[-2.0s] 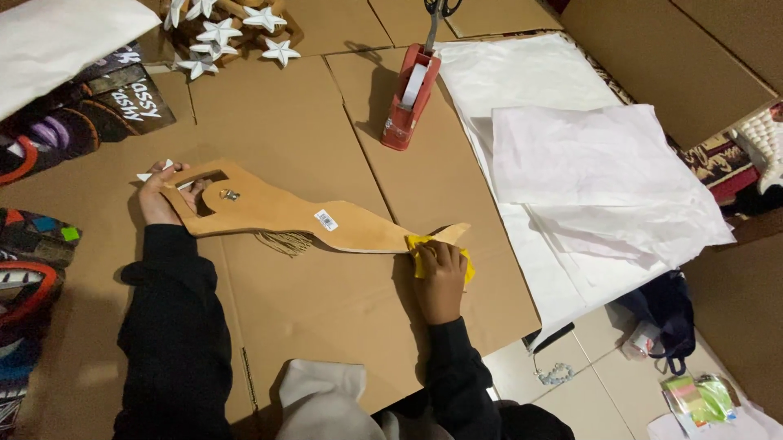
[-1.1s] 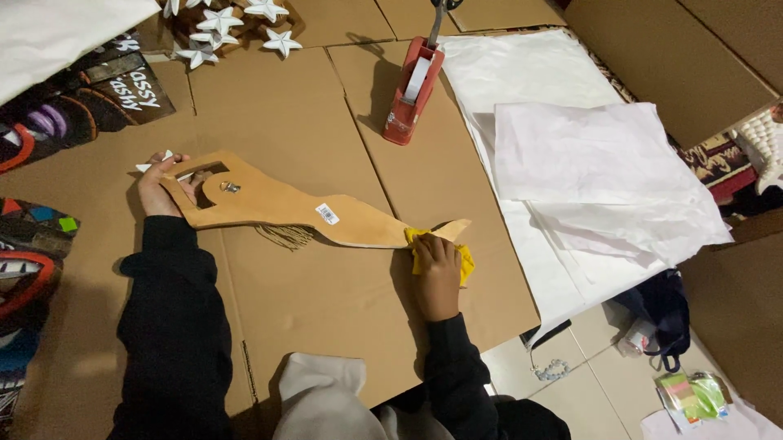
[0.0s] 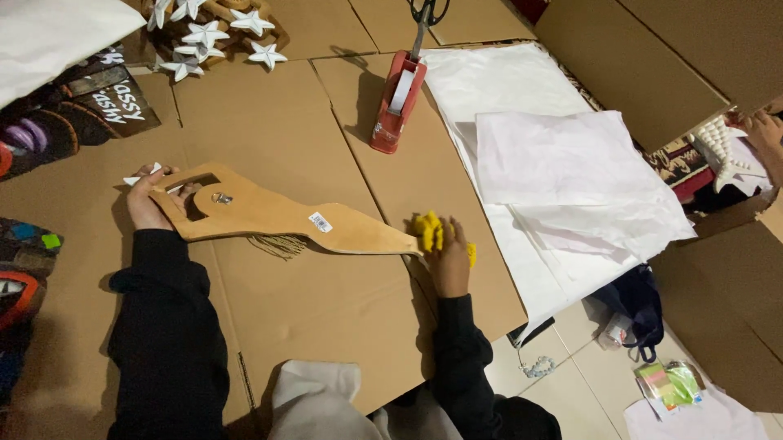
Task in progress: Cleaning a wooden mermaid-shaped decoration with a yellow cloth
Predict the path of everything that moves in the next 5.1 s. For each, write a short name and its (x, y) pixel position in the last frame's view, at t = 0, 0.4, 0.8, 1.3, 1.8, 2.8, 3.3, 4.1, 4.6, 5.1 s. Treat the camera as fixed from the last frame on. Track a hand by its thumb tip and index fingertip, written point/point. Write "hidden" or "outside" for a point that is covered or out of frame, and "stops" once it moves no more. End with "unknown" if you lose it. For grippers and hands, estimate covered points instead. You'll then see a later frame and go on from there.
yellow cloth: (434, 235) (449, 232) (453, 229) (420, 245) (473, 265) (501, 219) (407, 237) (308, 225) (377, 237) (452, 245)
right hand: (425, 249)/(441, 217) (444, 237)/(457, 208) (449, 251)/(460, 220) (410, 249)/(411, 228) (470, 280)/(476, 255) (513, 233)/(518, 224) (386, 262)/(410, 221) (290, 225)/(296, 214) (375, 248)/(375, 230) (445, 258)/(463, 237)

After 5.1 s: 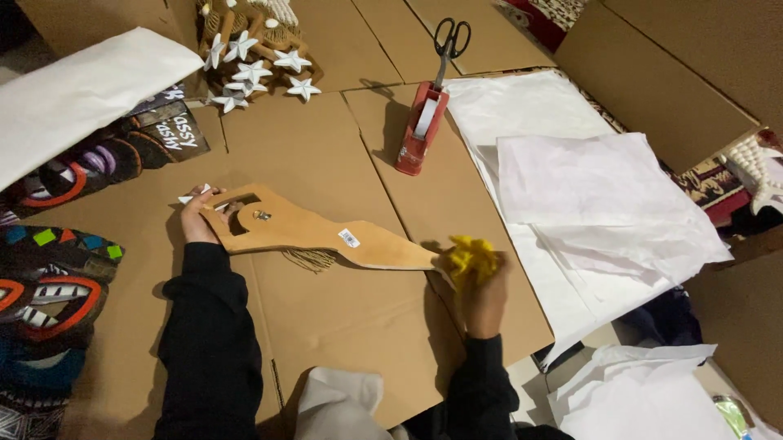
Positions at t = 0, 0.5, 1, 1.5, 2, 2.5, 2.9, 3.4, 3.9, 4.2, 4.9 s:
yellow cloth: (472, 259) (330, 234) (345, 235) (433, 270) (289, 241) (283, 241) (336, 250) (256, 227) (359, 262) (366, 250) (408, 267)
left hand: (212, 192)/(201, 189) (209, 191)/(200, 188) (213, 197)/(202, 195) (210, 196)/(200, 194) (191, 194)/(197, 192) (190, 194)/(199, 191) (187, 195)/(196, 193) (195, 194)/(202, 192) (191, 193)/(199, 192) (195, 193)/(202, 193) (185, 197)/(193, 195)
right hand: (466, 272)/(483, 251) (341, 234)/(338, 210) (344, 264)/(330, 234) (423, 298)/(434, 265) (291, 244)/(284, 216) (280, 251)/(271, 228) (338, 251)/(344, 230) (266, 223)/(265, 202) (355, 259)/(366, 247) (373, 244)/(378, 230) (407, 270)/(423, 258)

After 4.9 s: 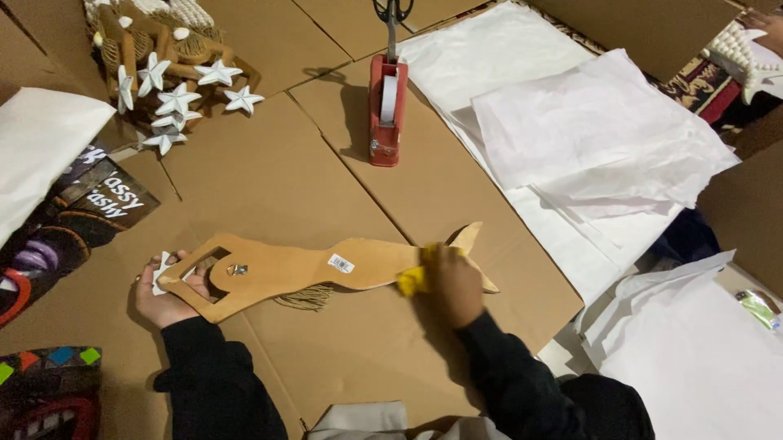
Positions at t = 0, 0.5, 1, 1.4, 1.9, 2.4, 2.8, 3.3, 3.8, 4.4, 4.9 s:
yellow cloth: (416, 274) (354, 251) (465, 250) (436, 243) (480, 222) (444, 269) (485, 289) (328, 273) (448, 263) (442, 249) (443, 253)
right hand: (416, 277)/(429, 260) (361, 265)/(368, 244) (449, 261)/(468, 252) (441, 235)/(451, 229) (475, 221)/(493, 216) (449, 264)/(462, 253) (489, 283)/(507, 271) (319, 266)/(337, 254) (449, 261)/(465, 247) (436, 272)/(432, 255) (428, 277)/(427, 264)

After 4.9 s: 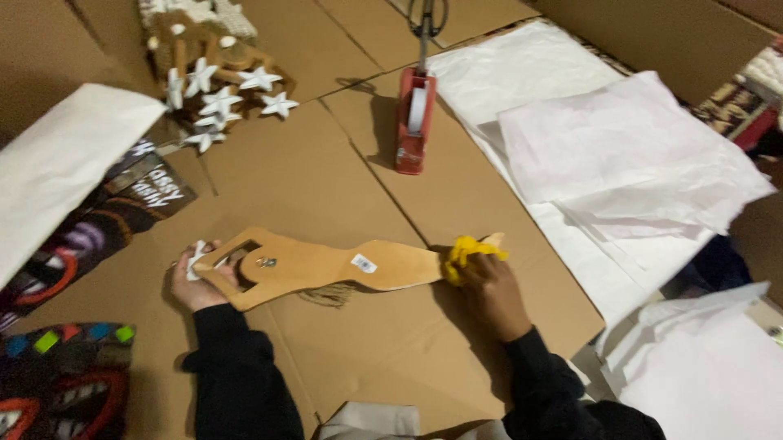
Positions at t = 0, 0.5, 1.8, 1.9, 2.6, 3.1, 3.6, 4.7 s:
wooden mermaid decoration: (343, 265) (349, 263) (351, 263) (355, 261) (354, 251) (373, 248) (370, 255) (422, 360)
yellow cloth: (469, 257) (272, 255) (264, 244) (275, 229) (203, 229) (241, 235) (226, 253) (316, 242)
left hand: (186, 254)/(195, 251) (190, 253)/(199, 248) (192, 250)/(203, 243) (192, 250)/(202, 243) (138, 251)/(170, 215) (170, 252)/(194, 219) (189, 233)/(206, 197) (252, 364)/(147, 240)
right hand: (452, 279)/(452, 266) (278, 292)/(260, 267) (270, 272)/(260, 257) (284, 258)/(279, 244) (202, 272)/(193, 258) (209, 265)/(205, 260) (196, 283)/(188, 278) (363, 273)/(349, 250)

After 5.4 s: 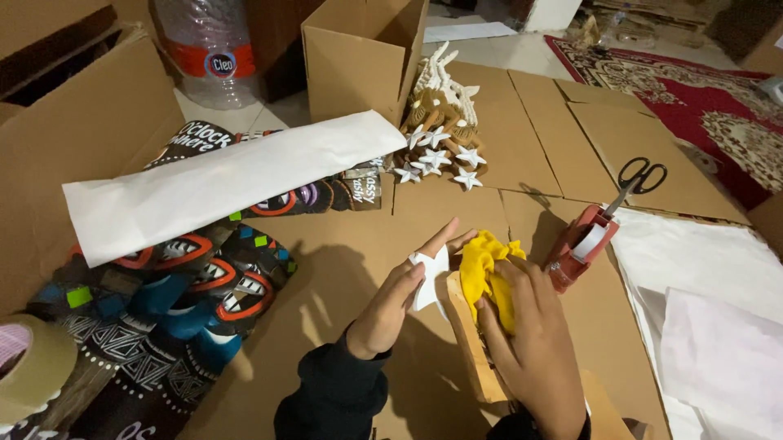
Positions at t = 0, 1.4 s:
wooden mermaid decoration: (585, 394) (560, 380)
yellow cloth: (487, 271) (470, 259)
left hand: (424, 264)/(455, 218) (397, 238)/(441, 213)
right hand: (481, 302)/(494, 269) (467, 284)/(474, 256)

